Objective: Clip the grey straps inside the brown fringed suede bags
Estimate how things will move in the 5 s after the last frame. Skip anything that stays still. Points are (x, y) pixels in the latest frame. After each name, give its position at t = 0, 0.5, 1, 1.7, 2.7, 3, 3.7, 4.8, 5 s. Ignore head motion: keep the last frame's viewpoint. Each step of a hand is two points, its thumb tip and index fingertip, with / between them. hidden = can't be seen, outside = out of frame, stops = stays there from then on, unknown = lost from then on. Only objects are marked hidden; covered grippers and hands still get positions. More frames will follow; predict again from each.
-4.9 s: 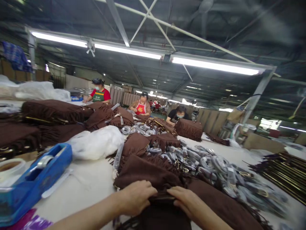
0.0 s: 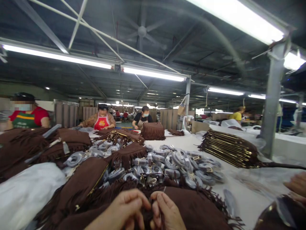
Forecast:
brown fringed suede bag: (122, 199) (122, 199) (122, 199) (122, 199) (116, 227) (125, 228) (129, 225) (130, 229) (131, 226)
coiled grey strap with gold clasps: hidden hidden (75, 213) outside hidden outside stops
thin plastic loop fastener: (163, 192) (148, 204) (126, 222) hidden hidden hidden hidden hidden hidden
left hand: (143, 194)/(147, 205) (144, 164)/(144, 161) (70, 223)/(83, 198) outside outside outside outside outside outside

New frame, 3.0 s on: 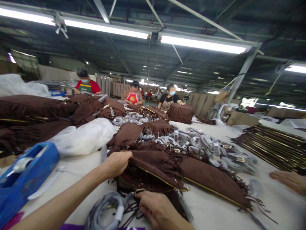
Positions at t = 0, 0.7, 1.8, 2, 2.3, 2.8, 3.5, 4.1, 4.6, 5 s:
coiled grey strap with gold clasps: (106, 213) (106, 213) (106, 213) (106, 213) (106, 213) (106, 213) (106, 213) (91, 214) (104, 200) (104, 201)
left hand: (125, 162)/(129, 164) (126, 162)/(128, 164) (123, 174)/(126, 172) (119, 175)/(127, 173) (118, 174)/(126, 174) (119, 173)/(124, 173) (128, 166)/(125, 169) (123, 199)/(125, 206) (126, 171)/(122, 179) (125, 175)/(119, 183)
right hand: (140, 211)/(139, 215) (133, 169)/(133, 175) (131, 172)/(129, 179) (132, 172)/(129, 180) (130, 175)/(129, 181) (127, 176)/(125, 177) (127, 168)/(125, 173) (128, 171)/(127, 171) (128, 173)/(126, 176) (127, 174)/(125, 178)

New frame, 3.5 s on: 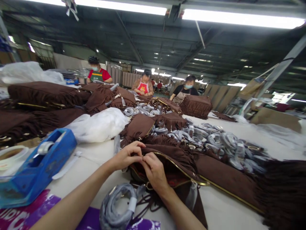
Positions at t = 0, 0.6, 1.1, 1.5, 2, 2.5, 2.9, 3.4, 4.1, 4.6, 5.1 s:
coiled grey strap with gold clasps: (120, 206) (107, 201) (121, 192) (120, 191) (128, 198) (131, 192) (130, 192) (133, 195) (135, 197) (135, 196) (133, 199)
left hand: (142, 159)/(139, 161) (137, 190)/(139, 197) (142, 165)/(136, 171) (141, 168)/(133, 175) (137, 173)/(136, 178) (141, 164)/(138, 173) (141, 161)/(137, 171) (145, 160)/(138, 169) (150, 167)/(147, 177) (151, 171)/(146, 182) (145, 173)/(140, 181)
right hand: (141, 160)/(139, 165) (142, 163)/(141, 164) (142, 166)/(140, 168) (141, 167)/(139, 170) (143, 168)/(141, 170) (147, 168)/(142, 162) (151, 173)/(142, 168) (154, 165)/(145, 167) (151, 158)/(148, 156) (148, 162)/(146, 165) (148, 166)/(146, 172)

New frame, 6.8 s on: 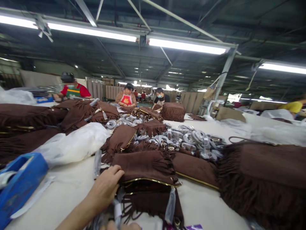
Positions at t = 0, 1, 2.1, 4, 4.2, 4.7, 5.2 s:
brown fringed suede bag: (143, 169) (141, 166) (136, 177) (148, 159) (157, 165) (108, 99) (74, 100)
left hand: (115, 184)/(123, 179) (114, 183)/(123, 184) (127, 171)/(140, 163) (119, 149)/(119, 149) (129, 170)/(125, 170) (97, 93)/(95, 94) (114, 143)/(117, 143)

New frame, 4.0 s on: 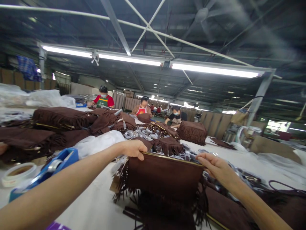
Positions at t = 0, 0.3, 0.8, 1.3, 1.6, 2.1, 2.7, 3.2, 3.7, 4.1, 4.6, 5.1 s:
brown fringed suede bag: (165, 177) (175, 187) (134, 113) (105, 108) stops
brown fringed suede bag: (165, 214) (165, 214) (165, 214) (165, 214) (168, 186) (172, 197) (171, 195) (165, 150) (143, 193) (152, 190) (155, 160) (143, 183)
left hand: (140, 159)/(141, 159) (147, 182)/(145, 181) (128, 106)/(126, 107) (133, 152)/(136, 152) (138, 177)/(143, 178) (140, 181)/(144, 184) (157, 192)/(159, 176) (144, 143)/(157, 141) (137, 225)/outside (140, 179)/(145, 175) (144, 158)/(147, 162) (166, 212)/(172, 208)

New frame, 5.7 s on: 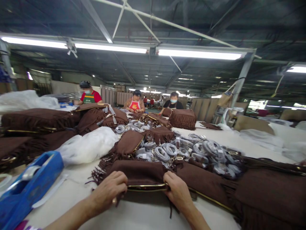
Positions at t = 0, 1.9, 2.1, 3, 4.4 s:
brown fringed suede bag: (140, 176) (110, 180) (110, 180) (110, 180) (140, 180)
thin plastic loop fastener: hidden hidden hidden (96, 161) (158, 162)
left hand: (123, 192)/(123, 197) (74, 182)/(86, 176) (72, 184)/(75, 185) (73, 178)/(75, 179) (120, 197)/(130, 186)

